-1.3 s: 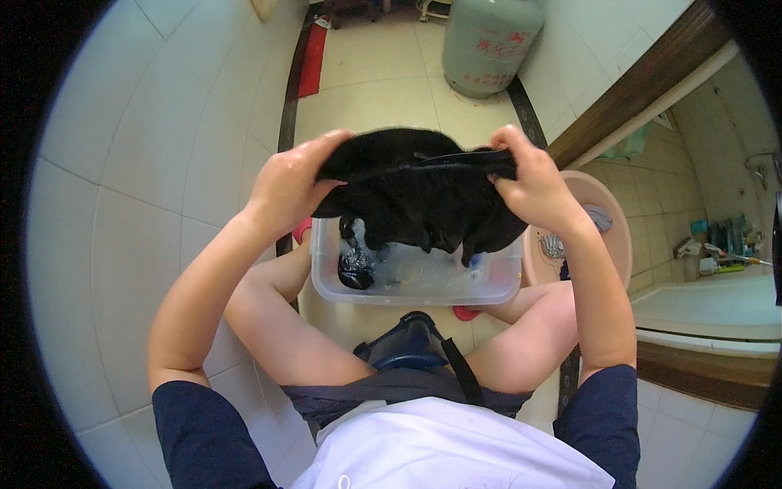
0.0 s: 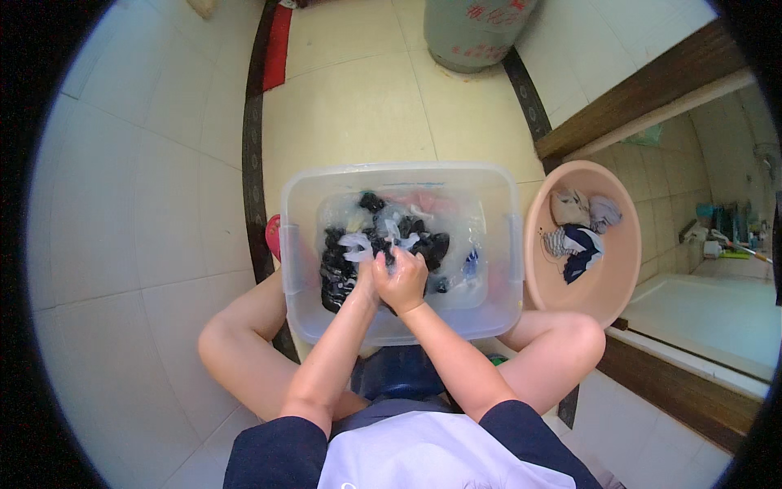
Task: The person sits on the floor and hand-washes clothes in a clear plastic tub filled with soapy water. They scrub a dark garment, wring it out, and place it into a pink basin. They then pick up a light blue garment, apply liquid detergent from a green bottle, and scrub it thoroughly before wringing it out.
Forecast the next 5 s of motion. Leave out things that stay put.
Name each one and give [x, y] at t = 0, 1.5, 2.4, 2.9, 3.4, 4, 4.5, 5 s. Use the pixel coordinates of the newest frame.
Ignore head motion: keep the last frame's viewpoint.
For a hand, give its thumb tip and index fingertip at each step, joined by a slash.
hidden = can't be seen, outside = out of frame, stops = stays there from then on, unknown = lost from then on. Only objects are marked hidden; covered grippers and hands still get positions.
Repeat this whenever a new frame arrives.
black garment: [409, 244] [434, 283] [388, 247] [394, 266] [394, 248] [366, 253] [386, 270] [385, 252]
left hand: [383, 238]/[391, 245] [458, 349]/[392, 215] [365, 226]/[332, 214] [375, 245]/[393, 250] [385, 257]/[382, 239] [351, 248]/[335, 254] [374, 248]/[395, 248] [367, 244]/[375, 239]
right hand: [380, 254]/[390, 260] [531, 286]/[482, 196] [421, 266]/[424, 262] [373, 300]/[379, 283] [423, 246]/[425, 236] [416, 272]/[409, 266] [357, 326]/[353, 297] [420, 248]/[429, 228]

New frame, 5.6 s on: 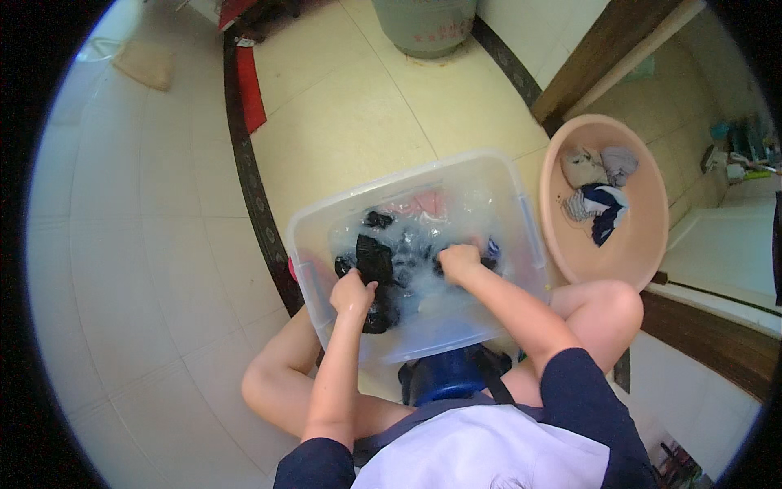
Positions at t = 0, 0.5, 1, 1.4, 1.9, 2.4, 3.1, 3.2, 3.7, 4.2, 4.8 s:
black garment: [379, 263] [419, 230] [415, 226] [418, 263] [424, 270] [432, 231] [441, 236] [433, 231] [418, 241] [425, 258] [594, 164]
left hand: [381, 289]/[361, 271] [387, 269]/[380, 238] [374, 215]/[392, 193] [409, 210]/[419, 225] [390, 215]/[415, 211] [415, 202]/[396, 203] [433, 284]/[403, 279] [385, 254]/[397, 255] [439, 238]/[442, 232] [428, 245]/[426, 239] [387, 256]/[385, 258]
right hand: [448, 271]/[446, 266] [464, 276]/[441, 226] [430, 295]/[430, 201] [424, 272]/[410, 270] [432, 289]/[404, 282] [420, 266]/[433, 238] [472, 236]/[465, 220] [458, 236]/[470, 217] [408, 368]/[404, 362] [403, 320]/[402, 313] [645, 163]/[636, 159]

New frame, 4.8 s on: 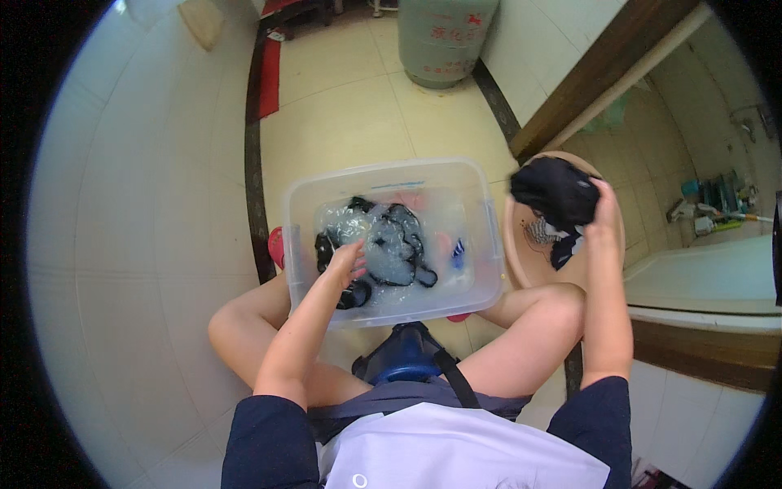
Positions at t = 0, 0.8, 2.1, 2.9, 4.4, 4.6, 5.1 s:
black garment: [556, 192] [560, 238] stops
light blue patterned garment: [458, 253] hidden [395, 267] [390, 226] [396, 252] [396, 263] [395, 263]
left hand: [362, 239]/[359, 246] [381, 270]/[382, 274] [381, 279]/[361, 262] [318, 190]/[321, 192] [404, 292]/[407, 281] [392, 279]/[400, 272] [395, 274]/[396, 252]
right hand: [594, 179]/[586, 177] [440, 273]/[451, 264] [421, 261]/[436, 255] [452, 186]/[453, 194] [367, 282]/[373, 272] [378, 284]/[382, 272] [600, 291]/[598, 288]

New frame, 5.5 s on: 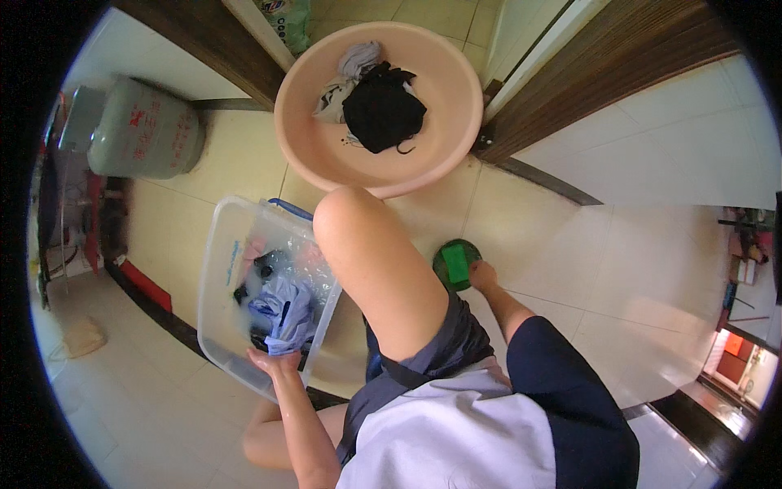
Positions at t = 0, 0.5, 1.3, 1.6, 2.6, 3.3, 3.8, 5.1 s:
light blue patterned garment: [283, 314] [284, 323] [258, 355] [245, 338] [271, 344] [231, 348] [275, 308] [236, 337]
green soap bar: [456, 264] [453, 258] [322, 273] [239, 295] [232, 319] [290, 290] [237, 335] hidden
left hand: [256, 338]/[268, 320] [255, 345]/[262, 331] [211, 343]/[218, 336] [214, 336]/[221, 324] [246, 345]/[245, 319] [209, 373]/[211, 339] [245, 339]/[243, 319] [189, 364]/[193, 339]
right hand: [465, 267]/[471, 266] [445, 267]/[469, 253] [295, 283]/[298, 247] [226, 305]/[225, 294] [241, 335]/[225, 318] [271, 275]/[272, 275] [246, 353]/[231, 336] [259, 304]/[255, 299]

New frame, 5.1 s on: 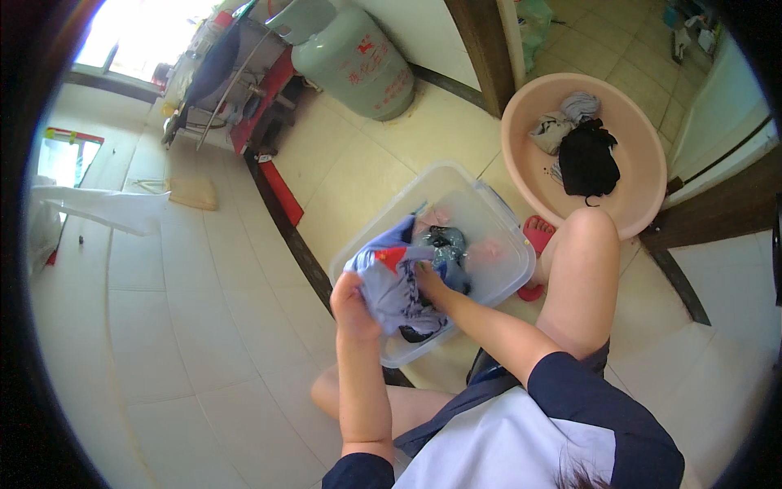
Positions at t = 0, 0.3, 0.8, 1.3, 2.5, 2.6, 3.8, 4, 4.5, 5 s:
light blue patterned garment: [391, 280] [400, 285] [391, 291] [382, 281] [397, 316] [401, 314] [398, 290] [398, 298] [412, 297] [409, 299]
green soap bar: hidden hidden [371, 247] [379, 244] [380, 266] [383, 254] [552, 142] [631, 254] hidden hidden
left hand: [355, 275]/[378, 255] [369, 264]/[387, 263] [368, 263]/[383, 251] [365, 262]/[377, 248] [402, 280]/[407, 274] [409, 279]/[411, 273] [356, 266]/[362, 273] [352, 277]/[369, 275] [386, 292]/[380, 279] [392, 305]/[389, 291]
right hand: [415, 266]/[411, 260] [369, 278]/[367, 267] [355, 263]/[362, 236] [371, 250]/[381, 232] [372, 283]/[371, 254] [374, 271]/[377, 248] [528, 131]/[526, 111] [616, 243]/[626, 218] [565, 328]/[573, 308] [637, 237]/[638, 234]

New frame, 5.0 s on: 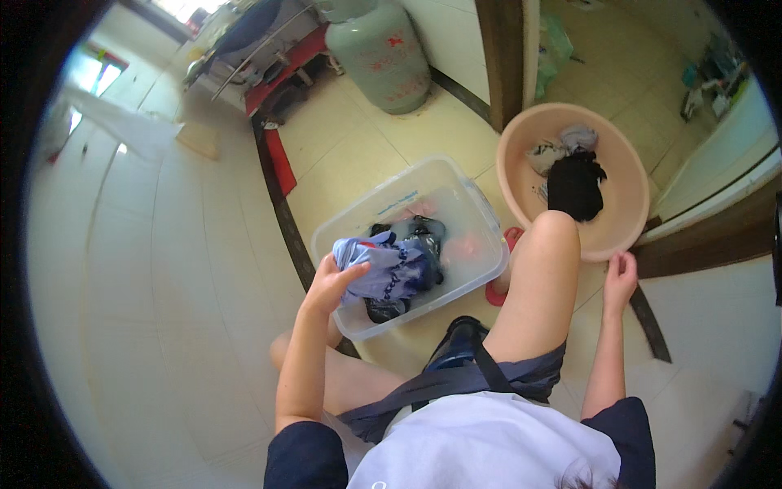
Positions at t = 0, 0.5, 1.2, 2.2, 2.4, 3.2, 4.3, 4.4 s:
light blue patterned garment: [382, 267] [371, 272] [395, 266] [368, 250] [370, 248] [390, 284] [376, 258] [393, 259]
left hand: [366, 267]/[365, 255] [356, 281]/[360, 259] [389, 234]/[397, 242] [312, 221]/[331, 225] [341, 233]/[343, 238] [387, 226]/[394, 243] [374, 220]/[385, 229] [385, 222]/[395, 230]
right hand: [608, 257]/[610, 255] [410, 287]/[391, 256] [370, 240]/[380, 250] [418, 266]/[401, 236] [400, 246]/[398, 226] [362, 271]/[370, 269] [350, 277]/[357, 273] [368, 241]/[375, 243]

